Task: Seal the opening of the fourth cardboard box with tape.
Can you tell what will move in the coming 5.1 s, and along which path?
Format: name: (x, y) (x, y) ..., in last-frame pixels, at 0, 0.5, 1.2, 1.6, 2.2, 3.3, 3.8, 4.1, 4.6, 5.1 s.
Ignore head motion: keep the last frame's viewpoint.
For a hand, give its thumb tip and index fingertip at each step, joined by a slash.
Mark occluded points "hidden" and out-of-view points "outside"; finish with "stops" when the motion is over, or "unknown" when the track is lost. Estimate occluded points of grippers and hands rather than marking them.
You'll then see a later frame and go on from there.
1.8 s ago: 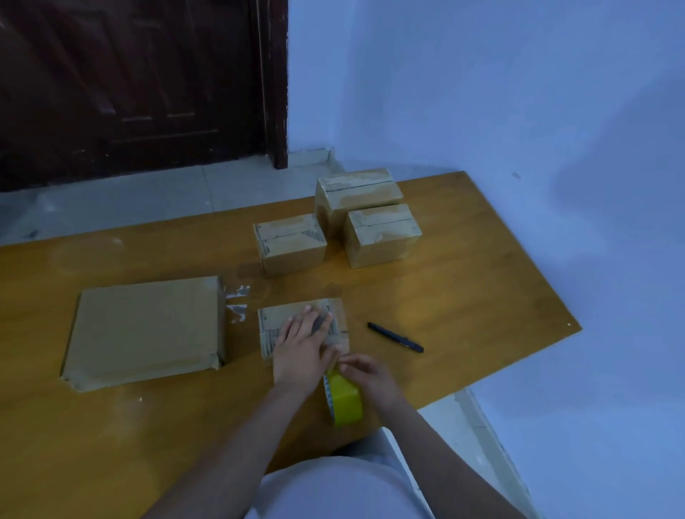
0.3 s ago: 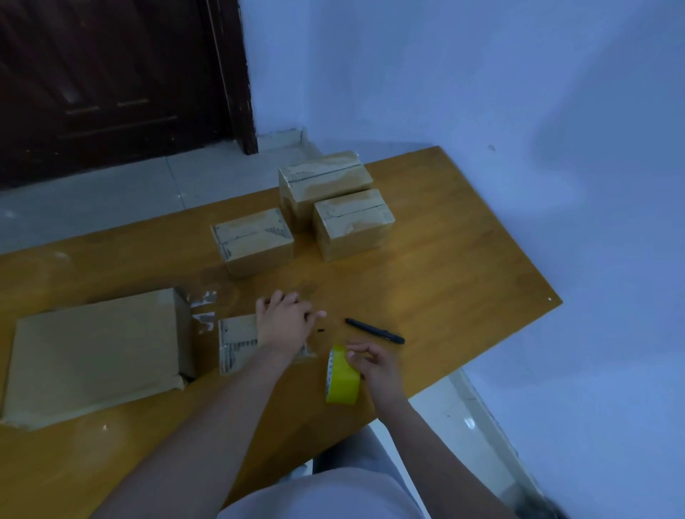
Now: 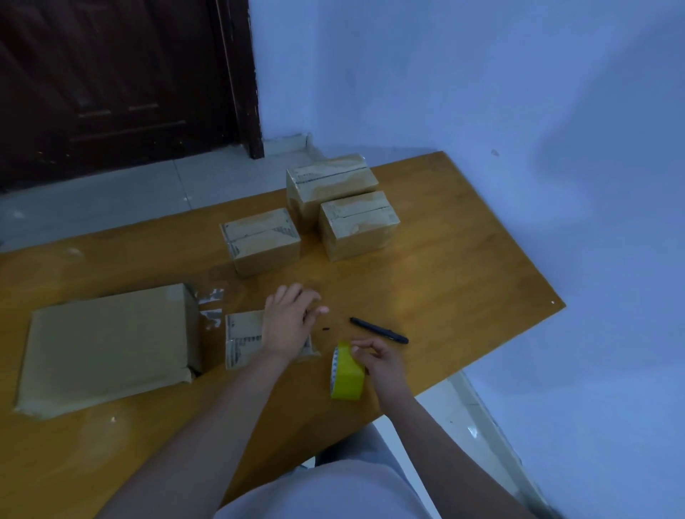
small cardboard box with printed text: (268, 336) (262, 338) (287, 319) (303, 325) (286, 339) (286, 339) (286, 339) (286, 339) (286, 339) (292, 339)
yellow tape roll: (347, 372) (347, 372) (357, 365) (360, 358) (359, 316) (371, 352) (335, 392) (332, 384) stops
left hand: (326, 299)/(316, 305) (304, 370)/(306, 360) (293, 374)/(307, 380) (323, 348)/(293, 302) (367, 267)/(354, 269) (319, 206)/(323, 212) (313, 285)/(311, 296) (311, 280)/(309, 291) (310, 283)/(307, 294) (305, 303)/(298, 306)
right hand: (351, 348)/(350, 347) (352, 348)/(350, 346) (365, 345)/(364, 341) (362, 340)/(362, 338) (356, 268)/(349, 263) (359, 301)/(384, 336) (329, 375)/(324, 393) (325, 364)/(319, 378) (323, 366)/(314, 374) (324, 371)/(316, 376)

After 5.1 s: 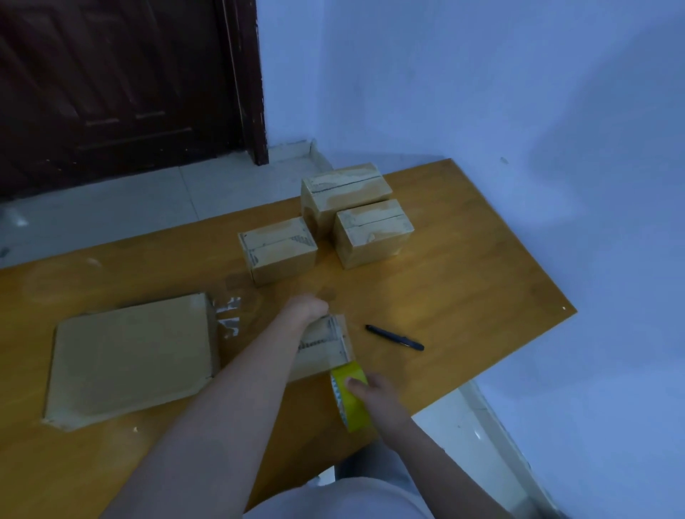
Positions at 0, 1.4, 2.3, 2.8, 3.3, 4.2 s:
small cardboard box with printed text: (310, 348) (304, 330) (300, 332) (301, 331) (303, 330) (297, 330)
yellow tape roll: (351, 396) (345, 388) (343, 388) (345, 388) (341, 392) (362, 385)
black pen-shaped cutter: (395, 337) (395, 338) (374, 357) (398, 347) stops
left hand: (323, 312)/(315, 315) (346, 358)/(328, 310) (355, 368)/(328, 310) (356, 373)/(327, 309) (343, 341)/(329, 318) (340, 316)/(328, 293)
right hand: (346, 380)/(337, 385) (374, 332)/(383, 335) (374, 349)/(380, 356) (342, 357)/(340, 356) (341, 365)/(340, 361) (368, 356)/(365, 357)

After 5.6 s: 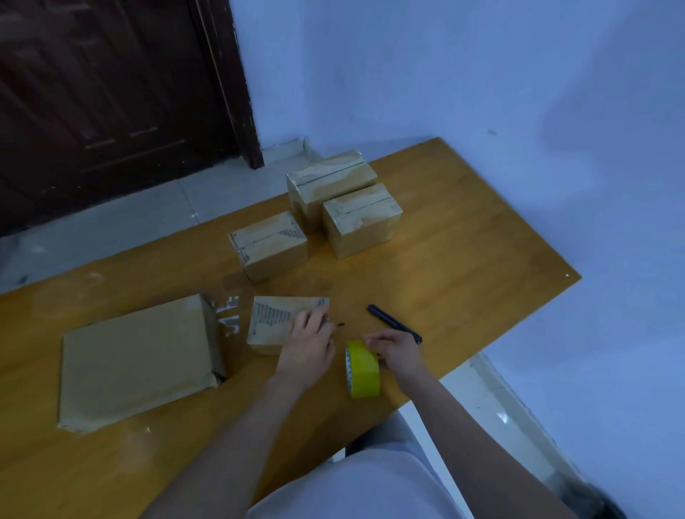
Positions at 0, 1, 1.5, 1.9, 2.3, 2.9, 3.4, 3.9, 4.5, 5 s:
small cardboard box with printed text: (288, 324) (298, 292) (302, 324) stops
yellow tape roll: (362, 370) (362, 349) (382, 367) (353, 307) (333, 285) (300, 262) (360, 291) (382, 289) (371, 307) (368, 312)
left hand: (327, 344)/(326, 337) (273, 311)/(252, 284) (280, 343)/(270, 324) (334, 280)/(323, 288) (304, 258)/(307, 258) (265, 258)/(271, 259) (229, 280)/(238, 283) (243, 308)/(248, 307) (240, 327)/(245, 329) (237, 322)/(245, 321)
right hand: (364, 341)/(362, 341) (351, 337)/(355, 341) (370, 349)/(370, 352) (329, 280)/(322, 281) (301, 251)/(293, 250) (290, 252)/(287, 238) (321, 277)/(366, 273) (352, 285)/(377, 283) (338, 302)/(359, 294) (335, 306)/(357, 305)

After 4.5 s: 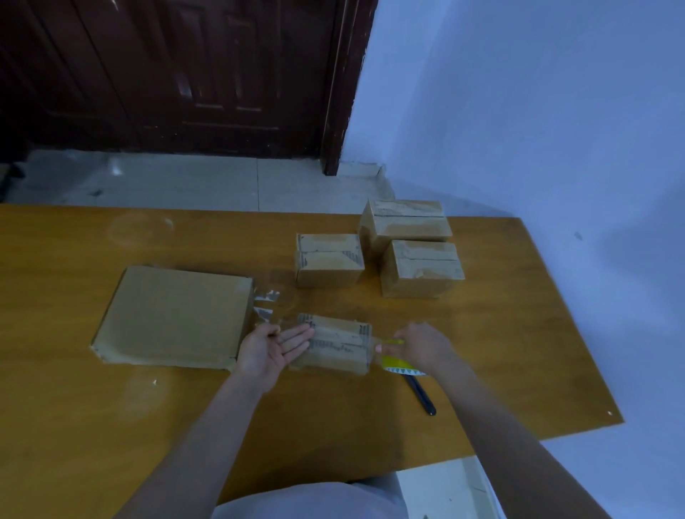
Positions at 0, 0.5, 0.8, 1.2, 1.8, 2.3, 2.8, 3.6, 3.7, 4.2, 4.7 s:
small cardboard box with printed text: (334, 344) (331, 345) (331, 344) (332, 344) (322, 348) (313, 338) stops
yellow tape roll: (404, 361) (397, 364) (397, 365) (395, 367) (356, 409) (357, 412) (363, 426) (371, 426) (371, 425) (371, 426) (364, 436)
black pen-shaped cutter: (418, 392) (418, 392) (418, 392) (418, 392) (418, 392) (418, 392) (418, 392) (374, 388) (372, 385) (415, 365) (415, 365)
left hand: (276, 326)/(282, 330) (276, 320)/(284, 323) (271, 322)/(279, 331) (285, 338)/(293, 340) (278, 294)/(276, 290) (358, 390)/(343, 353) (357, 400)/(341, 354) (361, 401)/(338, 353) (361, 401)/(338, 353) (362, 401)/(338, 353) (339, 376)/(338, 354)
right hand: (375, 343)/(394, 341) (368, 344)/(387, 351) (368, 345)/(387, 350) (369, 342)/(387, 346) (349, 372)/(366, 396) (356, 396)/(364, 416) (367, 387)/(365, 414) (390, 390)/(380, 385) (387, 385)/(378, 384) (367, 374)/(364, 375) (356, 407)/(353, 406)

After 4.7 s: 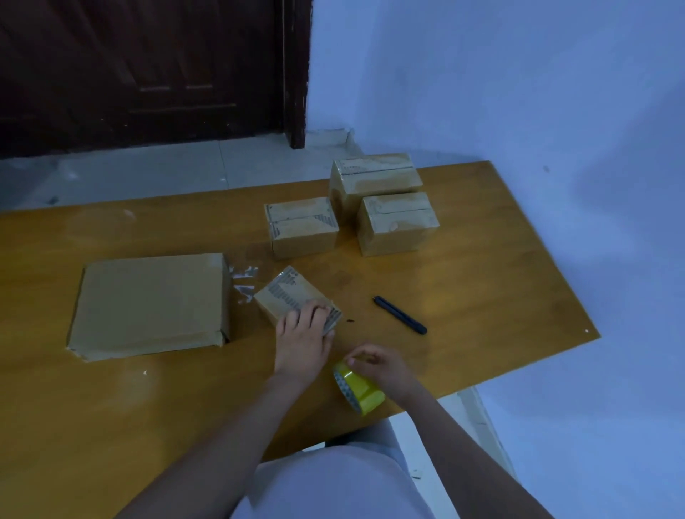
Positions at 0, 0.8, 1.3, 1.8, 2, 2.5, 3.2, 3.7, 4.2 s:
small cardboard box with printed text: (296, 302) (304, 325) (304, 325) (304, 325) (304, 325) (304, 325) (304, 325) (305, 325) (317, 314)
yellow tape roll: (359, 386) (390, 331) (392, 278) (364, 371) (347, 375) (340, 373) (340, 381) (342, 378) (371, 349)
left hand: (328, 337)/(324, 316) (383, 296)/(371, 295) (356, 246)/(355, 260) (345, 276)/(339, 290) (338, 284)/(334, 299) (335, 283)/(330, 296) (336, 289)/(330, 299) (320, 289)/(321, 280) (347, 317)/(340, 307)
right hand: (347, 362)/(344, 361) (382, 298)/(378, 296) (409, 255)/(392, 259) (361, 346)/(377, 385) (345, 354)/(352, 382) (340, 344)/(347, 374) (341, 355)/(346, 384) (340, 352)/(352, 382) (366, 331)/(361, 341)

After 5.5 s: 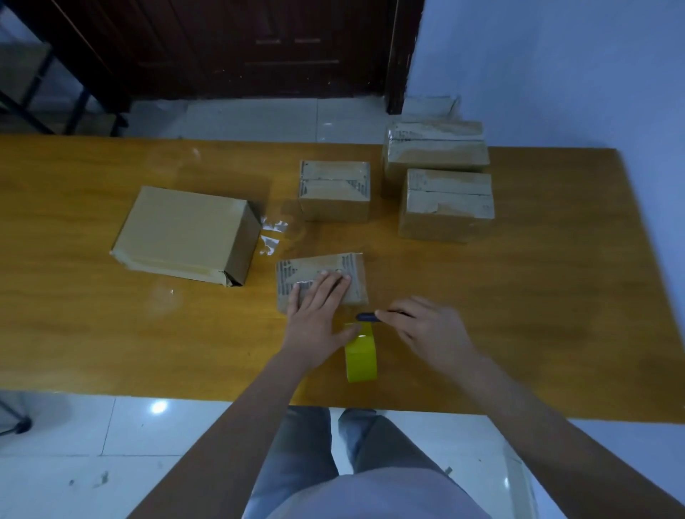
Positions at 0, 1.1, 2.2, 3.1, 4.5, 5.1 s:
small cardboard box with printed text: (321, 284) (322, 284) (312, 285) stops
yellow tape roll: (361, 355) (354, 356) (390, 348) (398, 347) (396, 340) (406, 331)
black pen-shaped cutter: (381, 317) (455, 315) stops
left hand: (361, 323)/(347, 272) (359, 299)/(347, 277) (353, 275)/(336, 263) (365, 264)/(346, 271) (345, 292)/(346, 271) (349, 296)/(307, 269)
right hand: (397, 318)/(382, 313) (358, 326)/(355, 326) (396, 321)/(392, 323) (404, 321)/(404, 323) (404, 314)/(401, 314) (411, 306)/(409, 308)

